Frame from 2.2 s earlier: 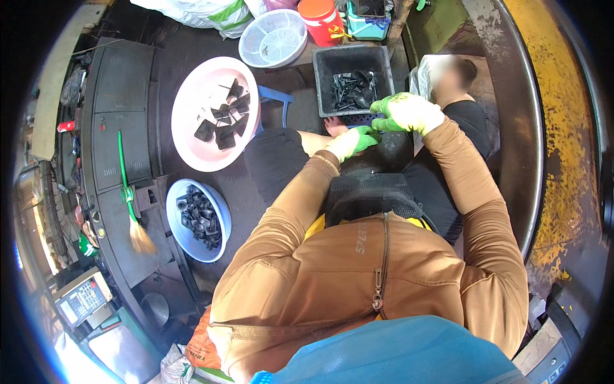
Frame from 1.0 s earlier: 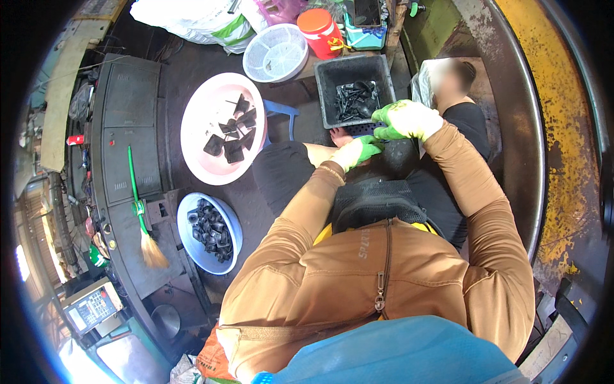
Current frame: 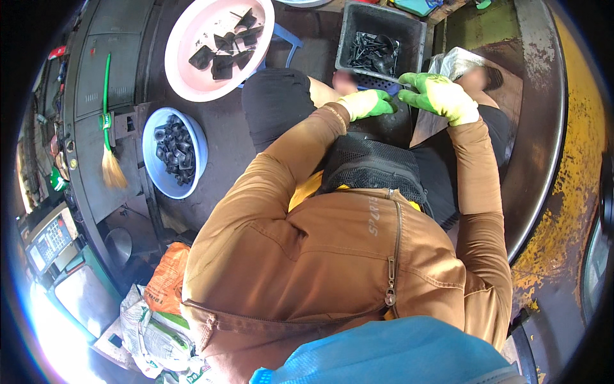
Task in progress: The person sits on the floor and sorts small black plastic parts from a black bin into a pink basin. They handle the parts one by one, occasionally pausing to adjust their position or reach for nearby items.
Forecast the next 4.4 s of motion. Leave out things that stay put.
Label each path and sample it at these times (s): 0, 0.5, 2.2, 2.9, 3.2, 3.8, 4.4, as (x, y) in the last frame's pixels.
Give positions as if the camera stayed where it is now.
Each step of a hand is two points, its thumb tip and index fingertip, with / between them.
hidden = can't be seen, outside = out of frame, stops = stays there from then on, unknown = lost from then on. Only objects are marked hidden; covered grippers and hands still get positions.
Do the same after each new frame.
left hand: (367, 77)/(366, 71) (383, 102)/(388, 97) (381, 109)/(390, 106) (374, 112)/(386, 114) (374, 112)/(388, 110) (379, 115)/(390, 110) (381, 117)/(390, 111)
right hand: (404, 96)/(405, 79) (404, 95)/(406, 79) (405, 100)/(407, 83) (406, 99)/(414, 92) (406, 99)/(410, 92) (406, 96)/(407, 79) (406, 96)/(405, 79)

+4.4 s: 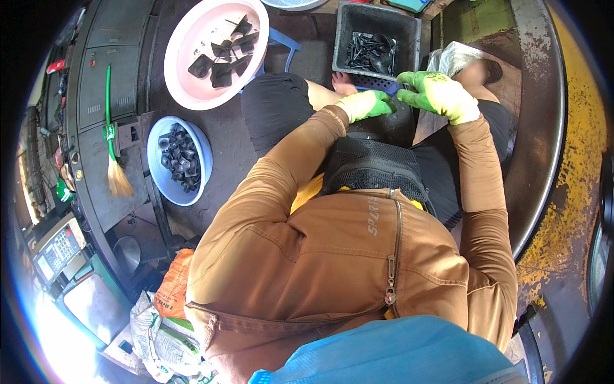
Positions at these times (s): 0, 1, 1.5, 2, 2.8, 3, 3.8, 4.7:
left hand: (382, 117)/(390, 110) (385, 119)/(389, 111) (386, 120)/(389, 111) (382, 109)/(386, 107) (379, 109)/(386, 102) (367, 111)/(378, 98) (334, 34)/(331, 51) (422, 31)/(424, 46)
right hand: (403, 95)/(402, 77) (403, 95)/(402, 76) (404, 95)/(402, 76) (449, 84)/(457, 54) unknown

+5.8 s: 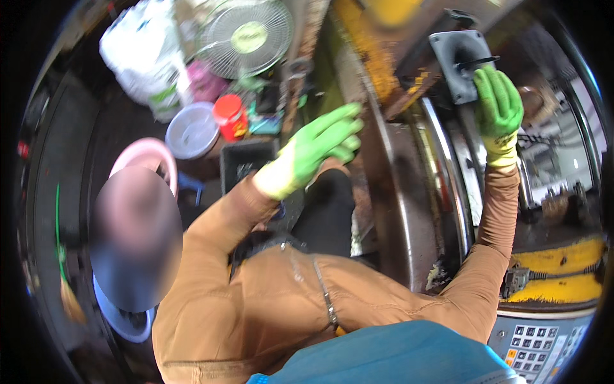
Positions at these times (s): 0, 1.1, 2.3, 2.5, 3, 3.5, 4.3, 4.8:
yellow sliding machine door with window: (403, 38) (416, 29) (466, 137) (482, 131) stops
black square horn-shaped plastic part: (462, 63) (148, 189) hidden hidden hidden hidden hidden hidden
left hand: (338, 132)/(350, 115) (161, 183)/(158, 180) (258, 221)/(255, 214) (255, 220)/(252, 213) stops
right hand: (484, 93)/(476, 71) (422, 65)/(430, 65) (487, 174)/(505, 156) (489, 190)/(501, 162) (485, 179)/(499, 162) stops

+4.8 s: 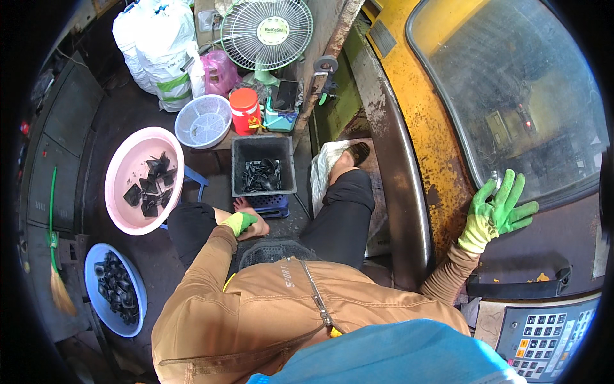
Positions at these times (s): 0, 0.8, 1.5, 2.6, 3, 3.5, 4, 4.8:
left hand: (260, 216)/(259, 208) (259, 219)/(259, 209) (262, 217)/(258, 214) (269, 226)/(280, 218) (273, 223)/(284, 213) (271, 224)/(281, 216) (274, 226)/(279, 218) (272, 227)/(277, 221)
right hand: (499, 182)/(510, 169) (498, 182)/(510, 169) (285, 189)/(285, 171) (277, 199)/(272, 182) (279, 199)/(273, 183) (279, 201)/(274, 185) stops

